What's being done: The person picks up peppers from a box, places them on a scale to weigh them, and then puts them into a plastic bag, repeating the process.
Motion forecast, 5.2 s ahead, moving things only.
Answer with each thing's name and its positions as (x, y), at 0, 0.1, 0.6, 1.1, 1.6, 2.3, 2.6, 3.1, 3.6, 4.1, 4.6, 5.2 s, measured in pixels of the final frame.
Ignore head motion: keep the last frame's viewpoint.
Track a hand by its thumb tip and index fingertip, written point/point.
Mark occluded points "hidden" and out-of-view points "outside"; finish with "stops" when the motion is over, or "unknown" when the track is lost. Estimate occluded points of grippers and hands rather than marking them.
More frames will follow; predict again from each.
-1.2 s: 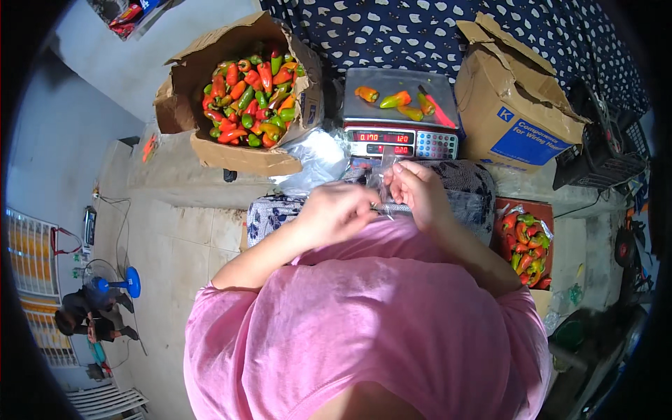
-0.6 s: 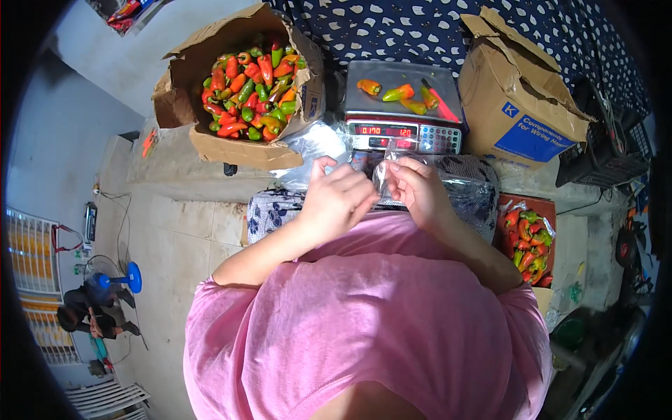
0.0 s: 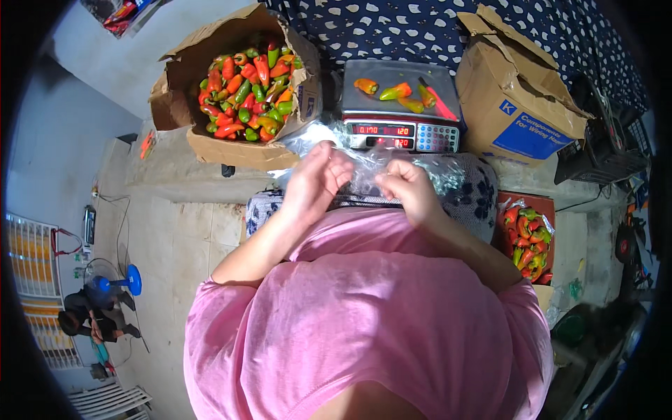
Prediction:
clear plastic bag: (370, 171) (369, 166) (351, 162) (365, 147) (363, 160) (365, 161) (366, 167) (363, 172) (361, 176) (361, 170) (372, 167) (365, 177)
pair of green and orange peppers: (419, 101) (419, 101) (419, 101) (419, 101) (412, 100) (365, 157) (359, 152) (359, 155) (354, 160) hidden hidden hidden
green and orange pepper: (396, 92) (396, 92) (396, 92) (396, 92) (396, 92) (396, 92) (396, 92) (397, 108) (362, 144) (366, 174) (367, 168) hidden
small orange pepper: (365, 86) (365, 86) (365, 86) (365, 86) (365, 86) (365, 86) (365, 86) (365, 86) (365, 86) (365, 86) (366, 82) (369, 181)
left hand: (334, 154)/(338, 160) (334, 159)/(331, 163) (329, 161)/(332, 154) (331, 175)/(325, 167) (334, 180)/(336, 148) (344, 180)/(352, 143) (346, 187)/(350, 148) (347, 192)/(353, 153) (349, 198)/(358, 163) (352, 186)/(351, 146) (350, 189)/(361, 145) (354, 193)/(363, 155)
right hand: (379, 178)/(387, 187) (395, 160)/(395, 164) (384, 158)/(378, 163) (398, 135)/(409, 141) (412, 113)/(421, 97) (375, 184)/(370, 168) (375, 136)/(369, 138) (402, 103)/(401, 92) (370, 154)/(362, 146) (370, 189)/(364, 164) (366, 95)/(361, 88) (374, 193)/(364, 173)

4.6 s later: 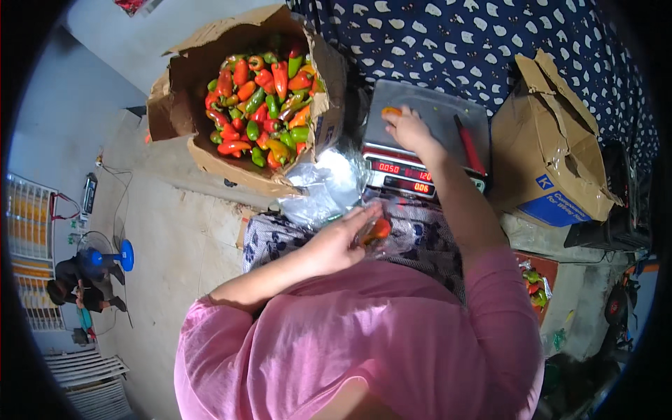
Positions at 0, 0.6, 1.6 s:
clear plastic bag: (384, 229) (375, 235) (376, 256)
small orange pepper: (392, 112) (378, 238) hidden
left hand: (356, 248)/(376, 203) (361, 253)/(377, 211) (390, 245)/(396, 191)
right hand: (390, 127)/(385, 118) (382, 253)/(375, 228) (404, 225)/(416, 213)

